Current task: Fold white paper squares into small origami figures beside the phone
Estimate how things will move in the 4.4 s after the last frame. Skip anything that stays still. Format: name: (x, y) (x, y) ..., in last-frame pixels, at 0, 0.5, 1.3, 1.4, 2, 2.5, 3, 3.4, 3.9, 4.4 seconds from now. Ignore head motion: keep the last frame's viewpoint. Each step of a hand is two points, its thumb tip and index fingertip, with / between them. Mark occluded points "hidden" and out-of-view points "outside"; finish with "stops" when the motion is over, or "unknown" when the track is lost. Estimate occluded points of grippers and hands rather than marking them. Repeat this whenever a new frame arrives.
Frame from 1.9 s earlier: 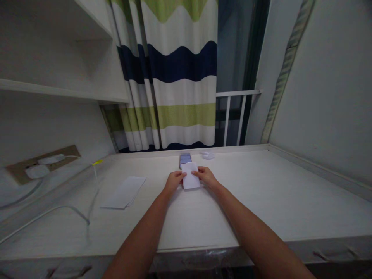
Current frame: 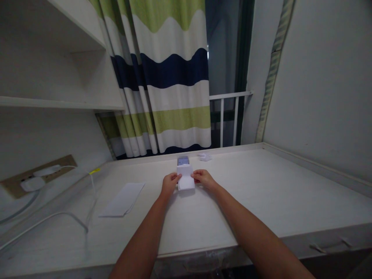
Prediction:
right hand: (190, 176)/(192, 177) (188, 177)/(192, 180) (187, 179)/(189, 180) (186, 179)/(188, 179) (187, 177)/(189, 179) (190, 173)/(191, 173) (192, 171)/(192, 172) (192, 170)/(193, 170) (193, 168)/(194, 169) (189, 177)/(189, 177)

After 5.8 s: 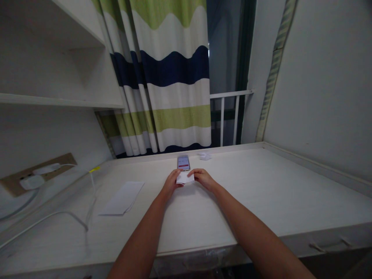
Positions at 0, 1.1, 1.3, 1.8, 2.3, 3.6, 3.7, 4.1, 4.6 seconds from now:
left hand: (181, 172)/(183, 171) (185, 176)/(185, 177) (185, 176)/(185, 176) (185, 176)/(186, 176) (185, 176)/(185, 177) (184, 174)/(185, 177) (184, 174)/(186, 177) (186, 175)/(186, 181) (187, 177)/(186, 183)

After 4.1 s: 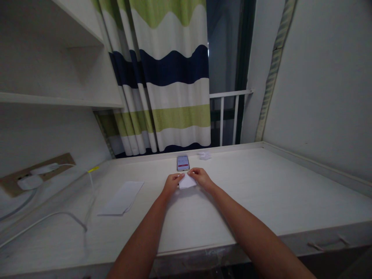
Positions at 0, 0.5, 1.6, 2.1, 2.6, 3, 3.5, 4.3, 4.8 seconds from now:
folded white paper: (187, 181) (188, 183) (185, 176) (186, 175) (183, 175) (184, 180) (185, 181) (182, 182) (179, 183)
left hand: (186, 175)/(186, 180) (187, 177)/(186, 183) (182, 173)/(182, 175) (184, 177)/(181, 173) (188, 179)/(182, 174) (182, 174)/(182, 174) (185, 178)/(185, 174) (180, 173)/(179, 174) (178, 171)/(178, 174)
right hand: (187, 173)/(188, 176) (188, 175)/(188, 177) (190, 169)/(189, 172) (189, 171)/(187, 172) (186, 176)/(184, 173) (189, 176)/(185, 173) (188, 175)/(188, 170) (186, 176)/(184, 172) (185, 181)/(178, 177)

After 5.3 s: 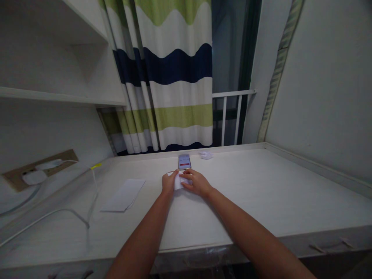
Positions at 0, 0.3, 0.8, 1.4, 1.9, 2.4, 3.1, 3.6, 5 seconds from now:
folded white paper: (179, 181) (182, 180) (185, 175) (189, 177) (190, 178) (188, 177) (185, 175) (184, 175) (191, 181)
left hand: (179, 170)/(179, 172) (182, 169)/(182, 172) (190, 177)/(187, 172) (191, 181)/(190, 175) (192, 182)/(190, 176) (190, 179)/(188, 174) (187, 177)/(185, 172) (185, 176)/(183, 171) (188, 174)/(191, 171)
right hand: (183, 183)/(179, 176) (185, 178)/(184, 168) (188, 174)/(189, 173) (191, 172)/(193, 175) (191, 171)/(192, 174) (190, 172)/(191, 176) (190, 173)/(192, 178) (189, 174)/(191, 177) (190, 172)/(191, 174)

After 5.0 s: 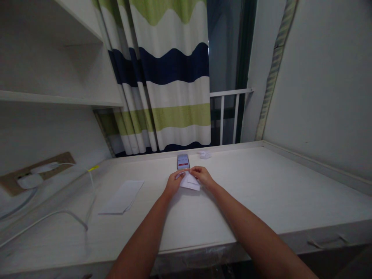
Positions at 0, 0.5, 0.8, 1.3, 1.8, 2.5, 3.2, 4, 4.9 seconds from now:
left hand: (186, 174)/(190, 171) (184, 174)/(190, 172) (189, 176)/(188, 170) (190, 179)/(190, 181) (191, 179)/(190, 184) (192, 183)/(189, 185) (191, 183)/(189, 186) (192, 183)/(190, 187) (190, 178)/(189, 185)
right hand: (189, 172)/(190, 174) (190, 171)/(190, 173) (188, 171)/(190, 174) (188, 172)/(188, 176) (188, 173)/(187, 175) (187, 174)/(187, 178) (186, 177)/(187, 179) (186, 178)/(186, 180) (188, 175)/(189, 178)

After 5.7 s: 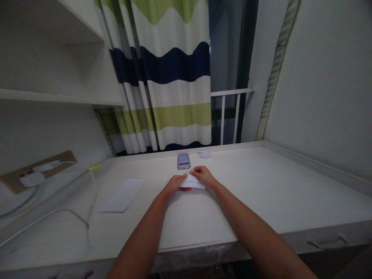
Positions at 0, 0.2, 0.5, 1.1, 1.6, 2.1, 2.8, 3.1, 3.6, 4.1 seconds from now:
folded white paper: (192, 182) (191, 184) (185, 177) (185, 177) (184, 178) (184, 178) (186, 174) stops
left hand: (189, 174)/(190, 183) (192, 179)/(190, 182) (186, 174)/(184, 172) (184, 173)/(184, 172) (185, 175)/(185, 174) (184, 172)/(187, 172) stops
right hand: (189, 172)/(191, 176) (187, 174)/(189, 177) (188, 176)/(186, 169) (189, 179)/(186, 172) (188, 178)/(186, 175) (189, 175)/(186, 175) (192, 169)/(189, 172) (193, 168)/(191, 172) stops

